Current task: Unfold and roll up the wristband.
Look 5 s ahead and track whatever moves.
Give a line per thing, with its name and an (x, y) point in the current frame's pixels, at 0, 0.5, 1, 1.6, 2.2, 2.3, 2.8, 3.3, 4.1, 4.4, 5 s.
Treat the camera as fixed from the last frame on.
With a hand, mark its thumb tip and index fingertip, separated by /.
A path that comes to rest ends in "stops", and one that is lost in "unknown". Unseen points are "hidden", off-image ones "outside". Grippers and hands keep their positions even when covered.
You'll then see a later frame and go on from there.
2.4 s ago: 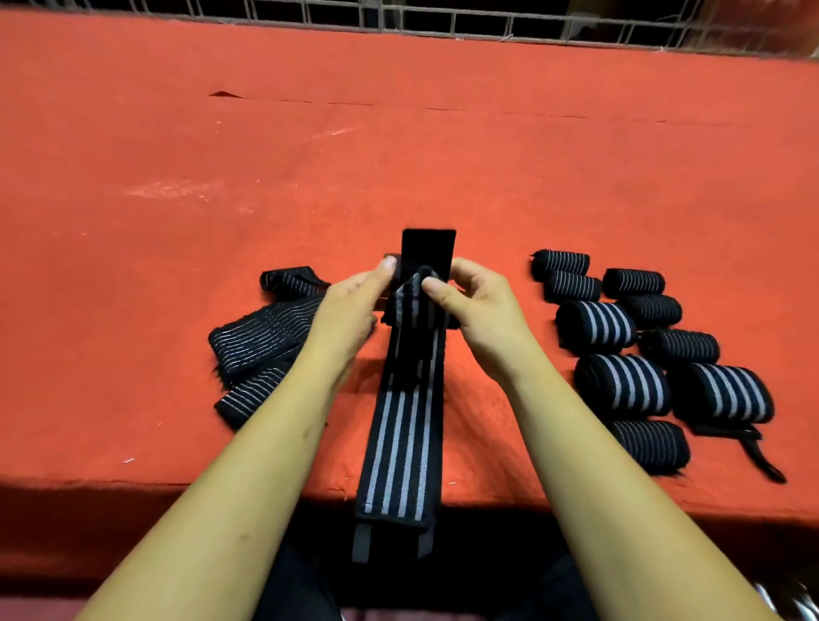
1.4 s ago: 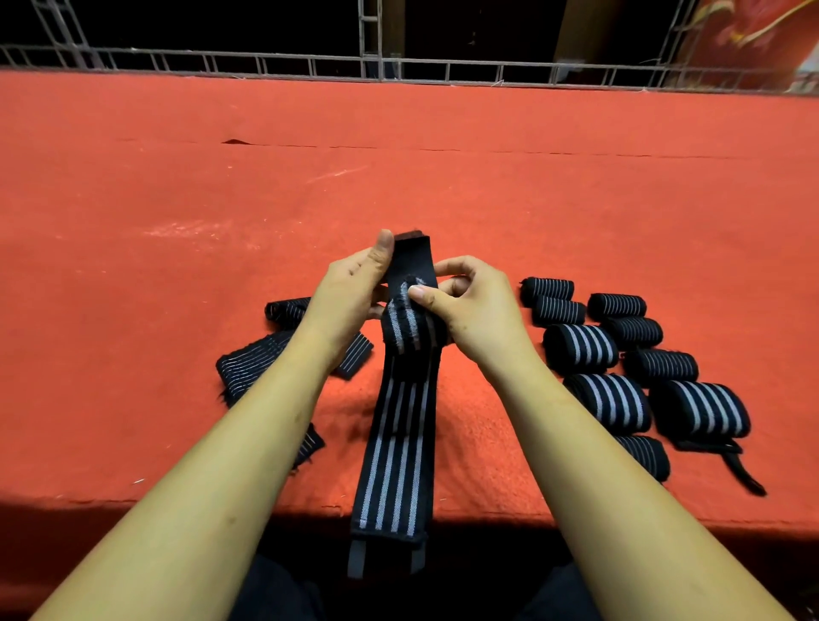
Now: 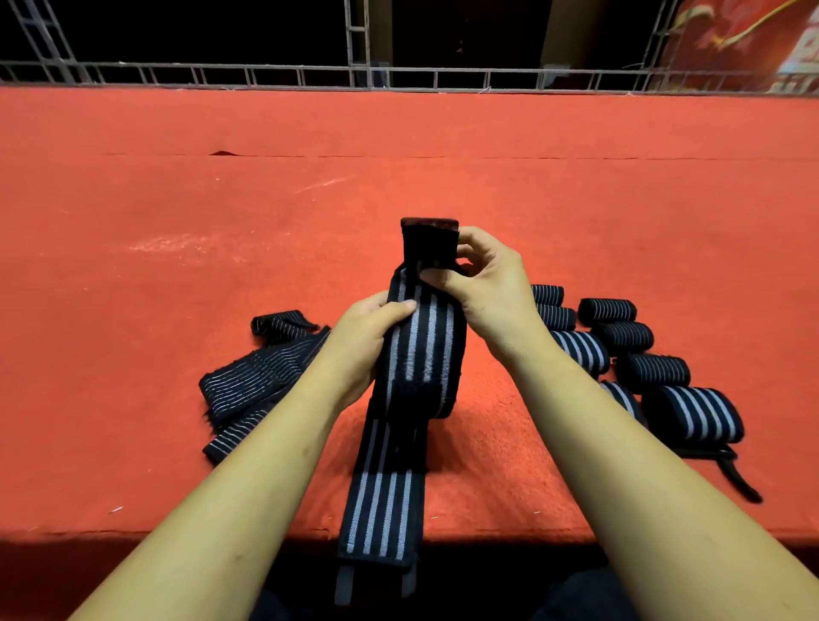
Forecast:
black wrist wrap with wide grey stripes: (409, 384) (404, 394) (405, 391) (402, 390) (403, 377) (402, 375) (401, 372) (403, 366) (412, 362) (414, 359) (416, 357)
left hand: (412, 302)/(429, 304) (414, 308)/(422, 293) (421, 316)/(427, 313) (406, 309)/(415, 312) (409, 314)/(399, 290) (407, 314)/(400, 297) (399, 291)/(405, 298) (405, 301)/(401, 287) (409, 324)/(412, 341) (414, 337)/(408, 338) (415, 371)/(425, 359)
right hand: (426, 277)/(429, 248) (449, 301)/(420, 288) (433, 298)/(438, 277) (421, 325)/(410, 307) (412, 319)/(418, 287) (413, 318)/(419, 287) (425, 329)/(422, 306) (411, 294)/(407, 292) (436, 283)/(438, 289) (435, 290)/(450, 281) (444, 303)/(457, 280)

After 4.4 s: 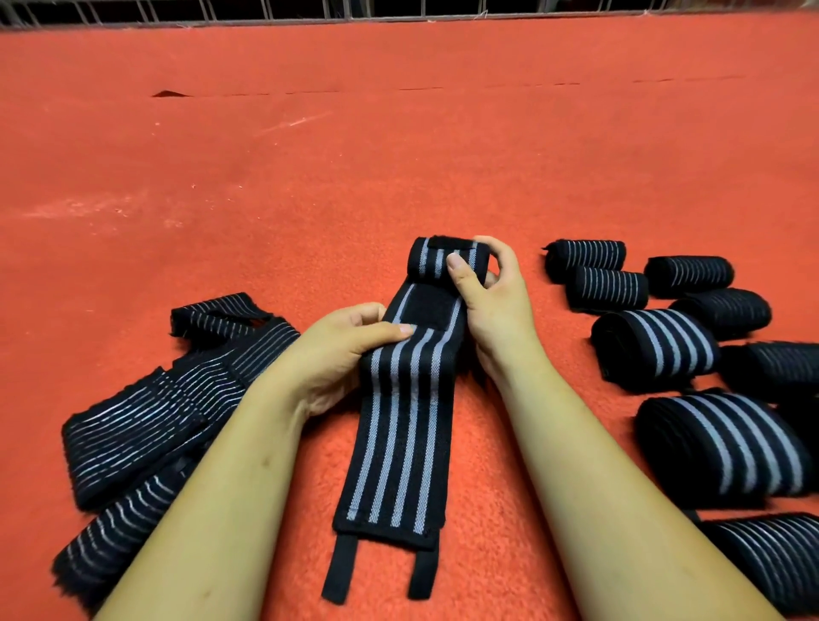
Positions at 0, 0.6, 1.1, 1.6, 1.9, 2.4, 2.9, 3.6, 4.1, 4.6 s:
black wrist wrap with wide grey stripes: (416, 365) (419, 360) (398, 371) (386, 362) (393, 348) (386, 323) (393, 293) (404, 287) (492, 255) (503, 277)
left hand: (414, 332)/(405, 335) (418, 388)/(432, 363) (384, 309)/(394, 299) (383, 302)/(377, 263) (392, 304)/(385, 281) (369, 274)/(374, 279) (376, 310)/(374, 255) (381, 282)/(379, 264) (479, 263)/(458, 237) (468, 283)/(455, 268)
right hand: (445, 255)/(467, 239) (457, 275)/(477, 238) (415, 302)/(411, 257) (395, 280)/(403, 243) (410, 295)/(417, 254) (401, 302)/(397, 255) (397, 310)/(416, 251) (424, 292)/(409, 260) (507, 255)/(525, 259) (534, 288)/(550, 259)

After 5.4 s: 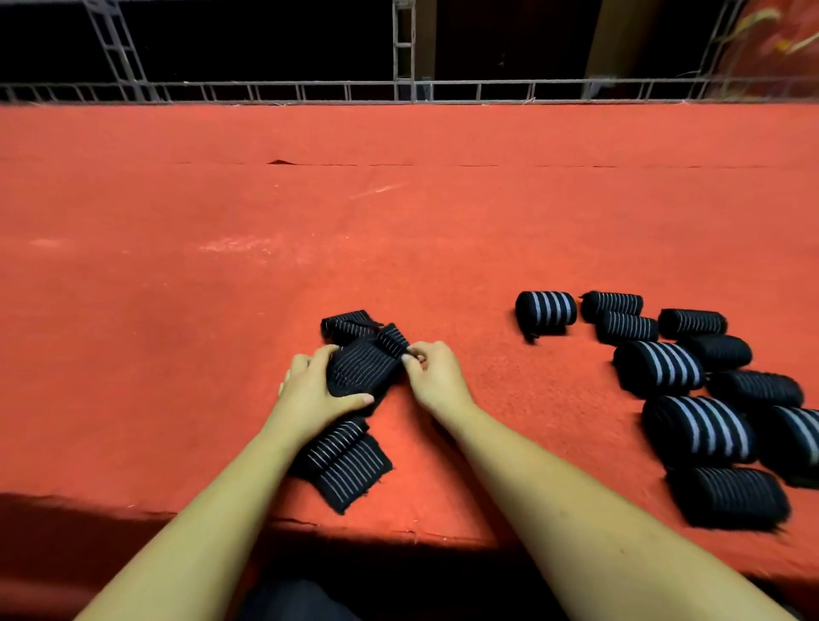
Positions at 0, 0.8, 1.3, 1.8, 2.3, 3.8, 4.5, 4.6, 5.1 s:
black pinstriped wristband: (362, 368) (428, 367) (446, 375) (402, 346) (428, 347) (451, 323) (472, 303) (476, 303) (513, 264)
left hand: (375, 399)/(342, 353) (418, 316)/(418, 316) (434, 299)/(436, 316) (335, 330)/(340, 338) (399, 326)/(382, 312) (392, 352)/(402, 312) (462, 358)/(437, 344) (437, 352)/(429, 349) (419, 387)/(427, 375)
right hand: (406, 359)/(399, 364) (446, 341)/(439, 332) (452, 341)/(455, 336) (468, 345)/(468, 338) (474, 332)/(470, 292) (477, 314)/(467, 313) (481, 298)/(471, 291) (487, 295)/(475, 290) (543, 260)/(542, 256)

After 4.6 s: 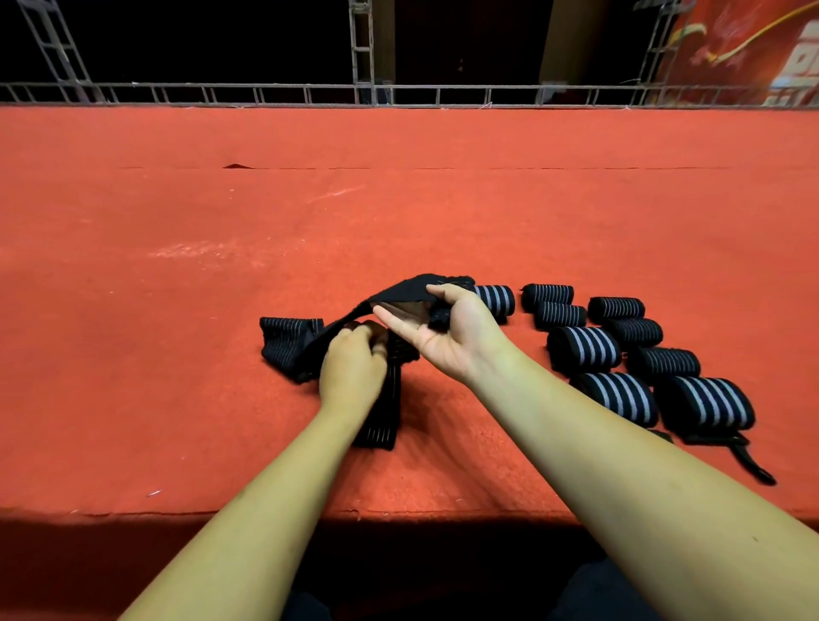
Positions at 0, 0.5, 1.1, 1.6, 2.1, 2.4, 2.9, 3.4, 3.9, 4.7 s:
black pinstriped wristband: (399, 294) (438, 258) (449, 284) (509, 351) (487, 432) (477, 415) (474, 419) (471, 449) stops
black pinstriped wristband: (381, 416) (381, 416) (381, 416) (381, 416) (381, 416) (381, 416) (381, 416) (381, 416) (368, 402) (380, 407)
folded black pinstriped wristband: hidden hidden hidden hidden (365, 346) (365, 346) (365, 346) (365, 346) (365, 346) (398, 329)
left hand: (379, 343)/(372, 342) (364, 378)/(372, 367) (395, 366)/(379, 328) (397, 323)/(397, 328) (485, 425)/(493, 425) (467, 447)/(453, 432) (455, 454)/(459, 450) (441, 425)/(449, 438) (330, 389)/(323, 392) (373, 378)/(379, 374)
right hand: (416, 288)/(407, 284) (467, 254)/(465, 251) (454, 260)/(458, 254) (471, 298)/(475, 309) (490, 266)/(510, 280) (480, 319)/(488, 318) (459, 333)/(468, 319) (458, 338)/(465, 319) (368, 403)/(377, 390) (411, 344)/(413, 314)

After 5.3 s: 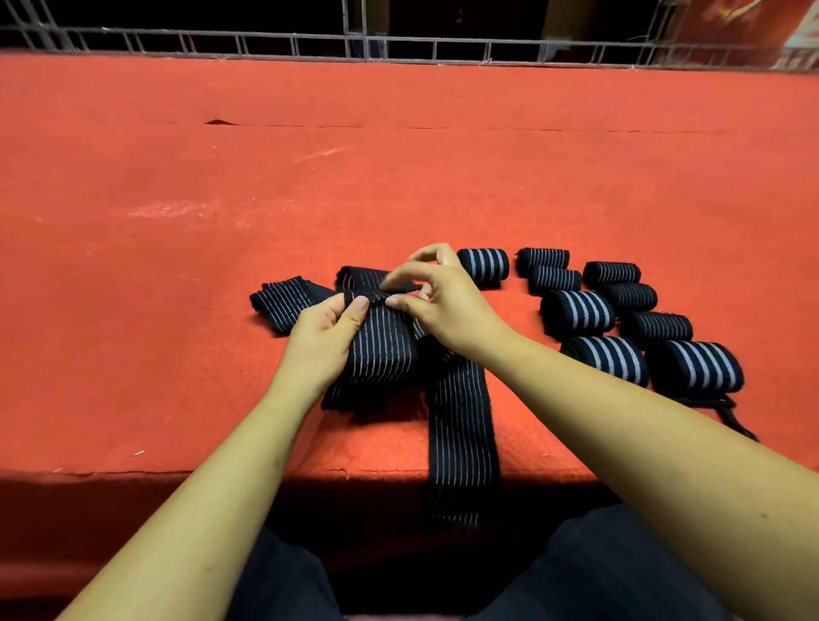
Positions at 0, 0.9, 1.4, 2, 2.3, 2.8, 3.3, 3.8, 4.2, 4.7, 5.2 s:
black pinstriped wristband: (462, 416) (462, 416) (462, 416) (462, 416) (462, 416) (462, 416) (462, 416) (488, 405) (545, 388) hidden (716, 449)
black pinstriped wristband: (380, 346) (422, 335) (465, 371) (477, 406) (474, 403) (471, 378) (457, 370) (458, 368) (484, 356) (514, 390) (522, 378)
folded black pinstriped wristband: (365, 282) (354, 415) (399, 324) (403, 342) (357, 319) (371, 331) stops
left hand: (364, 300)/(379, 314) (413, 344)/(418, 319) (428, 353)/(416, 383) (369, 308)/(366, 300) (327, 294)/(322, 286) (459, 365)/(453, 371) (442, 376)/(448, 383) (443, 378)/(454, 382) (445, 389)/(453, 404) (403, 226)/(420, 251) (410, 222)/(431, 218)
right hand: (390, 301)/(382, 285) (434, 262)/(443, 260) (462, 274)/(458, 267) (471, 348)/(470, 343) (469, 348)/(471, 339) (468, 293)/(468, 296) (452, 308)/(456, 302) (451, 290)/(459, 290) (460, 207)/(462, 209) (456, 208)/(466, 196) (461, 223)/(475, 214)

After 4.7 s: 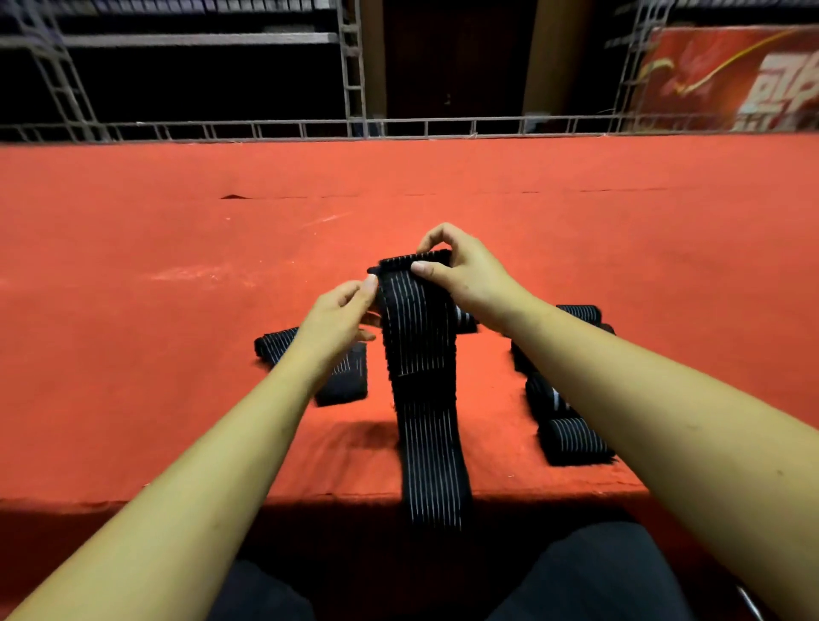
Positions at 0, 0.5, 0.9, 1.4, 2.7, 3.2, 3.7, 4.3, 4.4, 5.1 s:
black pinstriped wristband: hidden (463, 342) (464, 333) (430, 299) (431, 319) stops
black pinstriped wristband: (424, 384) (424, 383) (430, 390) (429, 390) (433, 386) (429, 380) (427, 379) (422, 373) (421, 373) (423, 358)
left hand: (373, 279)/(389, 298) (382, 276)/(397, 272) (384, 275)/(394, 283) (399, 271)/(425, 287) (407, 267)/(420, 278) (406, 268)/(414, 287) (402, 267)/(413, 285) (412, 280)/(419, 302) (416, 287)/(420, 295) (418, 299)/(421, 303)
right hand: (414, 264)/(420, 255) (418, 275)/(426, 268) (432, 284)/(437, 281) (427, 283)/(437, 279) (439, 282)/(437, 276) (437, 289)/(433, 277) (433, 302)/(432, 287) (435, 316)/(433, 299) (432, 308)/(429, 300) (436, 329)/(430, 303)

